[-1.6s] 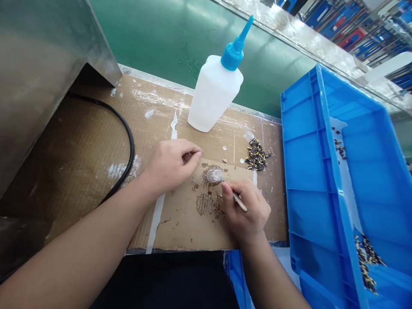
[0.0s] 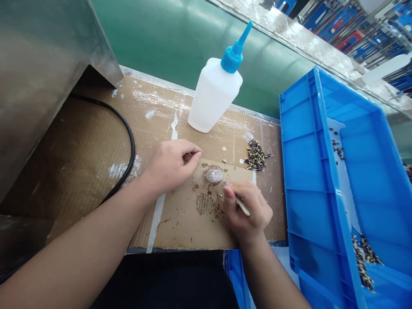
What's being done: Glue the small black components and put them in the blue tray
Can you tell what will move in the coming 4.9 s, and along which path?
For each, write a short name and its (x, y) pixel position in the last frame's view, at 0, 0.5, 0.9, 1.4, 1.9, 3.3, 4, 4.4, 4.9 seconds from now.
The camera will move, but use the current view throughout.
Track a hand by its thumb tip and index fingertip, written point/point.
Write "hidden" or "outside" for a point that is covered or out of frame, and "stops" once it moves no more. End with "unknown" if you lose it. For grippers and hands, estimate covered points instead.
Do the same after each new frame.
white-handled craft knife: (237, 199) (233, 193) (235, 196) (237, 196) (241, 191) (242, 195) (235, 194) (241, 195) (239, 188)
right hand: (226, 188)/(226, 193) (224, 183)/(222, 186) (224, 186)/(224, 192) (226, 187)/(225, 192) (230, 182)/(230, 186) (232, 186)/(231, 191) (223, 184)/(223, 187) (231, 188)/(230, 189) (231, 183)/(230, 183)

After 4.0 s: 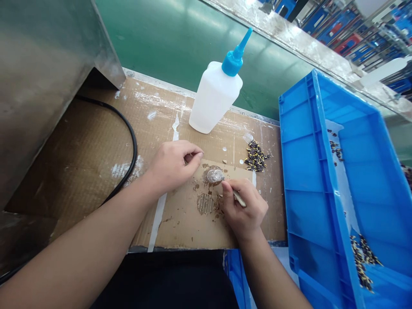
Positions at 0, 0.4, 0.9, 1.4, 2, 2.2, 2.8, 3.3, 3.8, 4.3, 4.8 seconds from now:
white-handled craft knife: (235, 194) (241, 194) (239, 188) (247, 187) (240, 189) (239, 187) (238, 186) (238, 186) (233, 194) (227, 195) (229, 197)
right hand: (223, 184)/(223, 187) (231, 187)/(231, 189) (231, 183)/(230, 183) (238, 180)/(236, 182) (230, 181)/(228, 186) (229, 179)/(227, 185) (228, 178)/(226, 184) (229, 178)/(226, 183) (224, 191)/(224, 186) (220, 189)/(217, 188) (220, 189)/(219, 189)

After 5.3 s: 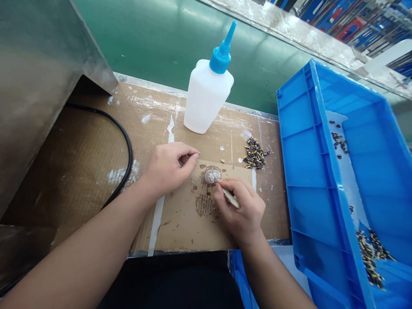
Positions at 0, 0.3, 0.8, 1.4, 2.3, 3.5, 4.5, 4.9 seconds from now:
white-handled craft knife: (226, 193) (244, 184) (234, 156) (225, 156) (227, 158) stops
right hand: (218, 186)/(216, 187) (234, 180)/(233, 175) (229, 159)/(223, 161) (218, 162)/(216, 163) (219, 164)/(217, 166) (220, 163)/(218, 166) stops

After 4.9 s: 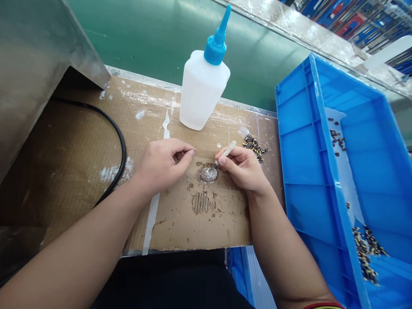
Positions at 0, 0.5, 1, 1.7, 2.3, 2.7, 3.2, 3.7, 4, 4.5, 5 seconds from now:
white-handled craft knife: (225, 154) (224, 156) (226, 156) (227, 158) (227, 159) stops

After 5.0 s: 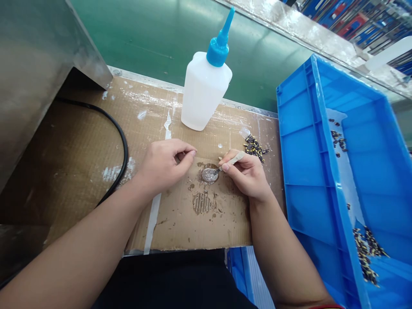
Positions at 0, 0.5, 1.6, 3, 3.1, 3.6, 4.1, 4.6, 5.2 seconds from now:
white-handled craft knife: (231, 161) (232, 161) (232, 161) (231, 162) (232, 162) (232, 161) (234, 161) (260, 169) (230, 191)
right hand: (221, 165)/(220, 167) (222, 164)/(221, 166) (223, 164)/(222, 166) (223, 165)/(221, 168) (223, 166)/(221, 168) (223, 164)/(221, 166) (226, 165)/(224, 167) (248, 169)/(246, 165) (225, 191)/(224, 182)

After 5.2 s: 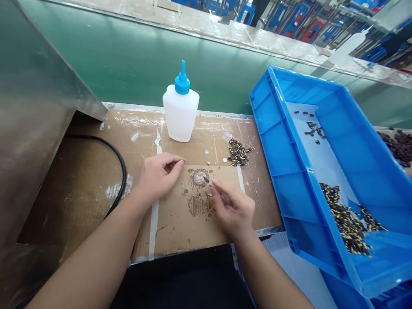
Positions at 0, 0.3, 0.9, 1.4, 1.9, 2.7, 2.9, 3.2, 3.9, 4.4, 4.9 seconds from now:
white-handled craft knife: (217, 190) (219, 190) (220, 186) (220, 187) (212, 194) (220, 186) (223, 187) (220, 187) (213, 198) (220, 200) (217, 218)
right hand: (214, 191)/(210, 182) (214, 187)/(210, 181) (216, 184)/(210, 178) (216, 184)/(212, 181) (212, 196)/(204, 194) (217, 184)/(214, 182) (220, 186)/(217, 184) (217, 185)/(214, 182) (208, 197)/(206, 187) (218, 201)/(211, 193) (218, 218)/(210, 213)

